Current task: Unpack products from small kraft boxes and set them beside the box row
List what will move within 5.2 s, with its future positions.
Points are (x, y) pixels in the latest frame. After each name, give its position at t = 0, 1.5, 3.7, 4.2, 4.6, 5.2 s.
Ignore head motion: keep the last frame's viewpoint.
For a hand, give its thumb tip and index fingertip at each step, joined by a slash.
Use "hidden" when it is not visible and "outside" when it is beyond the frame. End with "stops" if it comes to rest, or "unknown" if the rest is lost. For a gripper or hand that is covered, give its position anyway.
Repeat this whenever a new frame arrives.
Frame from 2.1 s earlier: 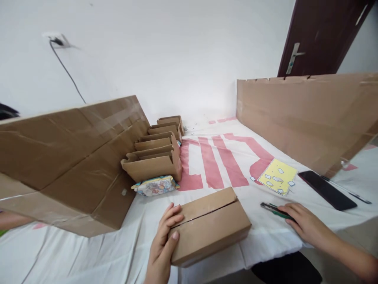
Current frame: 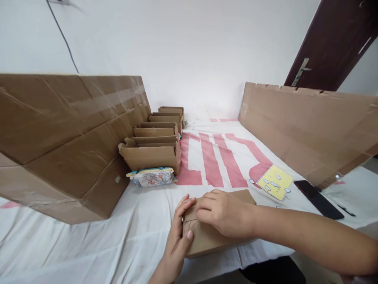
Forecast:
small kraft box: (217, 229) (223, 223) (222, 225) (243, 234) (240, 228) (240, 228)
white Meal snack packet: hidden (222, 206) (234, 219) (241, 200) (219, 143) (230, 149)
left hand: (191, 229)/(191, 203) (170, 234)/(178, 220) (221, 224)/(220, 226) (231, 182)/(222, 188) (217, 130)/(208, 131) (223, 133)/(215, 126)
right hand: (202, 219)/(200, 219) outside (263, 235)/(255, 216) (284, 215)/(269, 191) (231, 153)/(228, 141) (241, 154)/(233, 146)

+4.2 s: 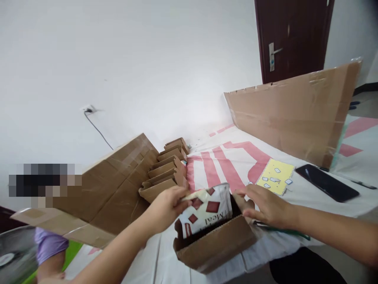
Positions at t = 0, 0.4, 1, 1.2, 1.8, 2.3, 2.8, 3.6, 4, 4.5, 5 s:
small kraft box: (216, 237) (214, 233) (214, 233) (214, 233) (179, 219) (160, 218) (160, 218) (161, 210) (160, 205) (162, 194) (162, 188)
white Meal snack packet: (206, 211) (195, 166) (201, 169) (228, 162) (254, 192) (213, 244) (177, 239) (169, 230) (169, 222) (170, 210) (169, 203)
left hand: (191, 200)/(188, 206) (182, 162)/(181, 162) (184, 164)/(181, 159) (202, 195)/(200, 181) (174, 228)/(182, 212) (188, 234)/(183, 213) (163, 248)/(171, 225) (173, 241)/(166, 227) (173, 232)/(166, 219) (175, 216)/(167, 205) (179, 211)/(168, 199)
right hand: (242, 213)/(236, 195) (204, 172)/(205, 160) (208, 171)/(207, 164) (235, 167)/(232, 160) (262, 195)/(256, 187) (221, 245)/(217, 234) (223, 262)/(216, 251) (224, 263)/(219, 260) stops

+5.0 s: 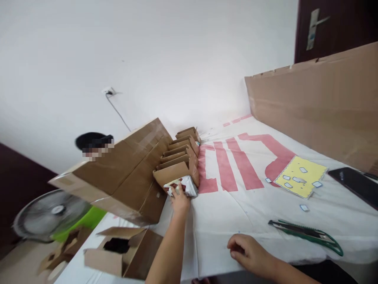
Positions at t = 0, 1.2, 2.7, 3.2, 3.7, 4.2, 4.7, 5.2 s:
green utility knife: (306, 234) (306, 234) (199, 206) (224, 202) (293, 217) hidden hidden hidden
small kraft box: (125, 251) hidden (214, 223) (214, 221) (214, 221) (211, 220) (209, 223) (214, 222)
right hand: (235, 255)/(230, 252) (235, 251)/(230, 248) (204, 203)/(201, 204) (231, 199)/(223, 201) (299, 220)/(287, 211) (218, 208)/(215, 203) (198, 208)/(199, 212) (249, 239)/(246, 243)

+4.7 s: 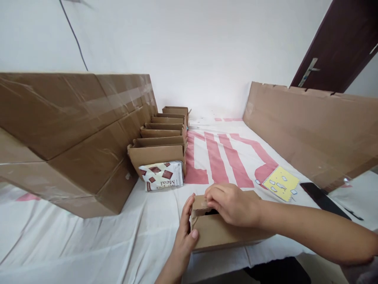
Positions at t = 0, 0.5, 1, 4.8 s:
small kraft box: (229, 223) (232, 222) (242, 221) (262, 236)
left hand: (195, 228)/(193, 199) (195, 223)/(192, 198) (202, 236)/(200, 222) unknown
right hand: (210, 202)/(209, 207) (276, 242)/(272, 246) outside (273, 160)/(267, 164)

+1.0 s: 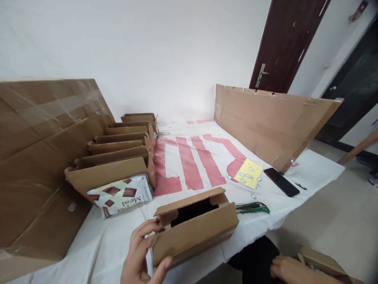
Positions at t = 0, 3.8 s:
small kraft box: (195, 226) (214, 235)
right hand: outside/(275, 282) (221, 160)/(218, 164)

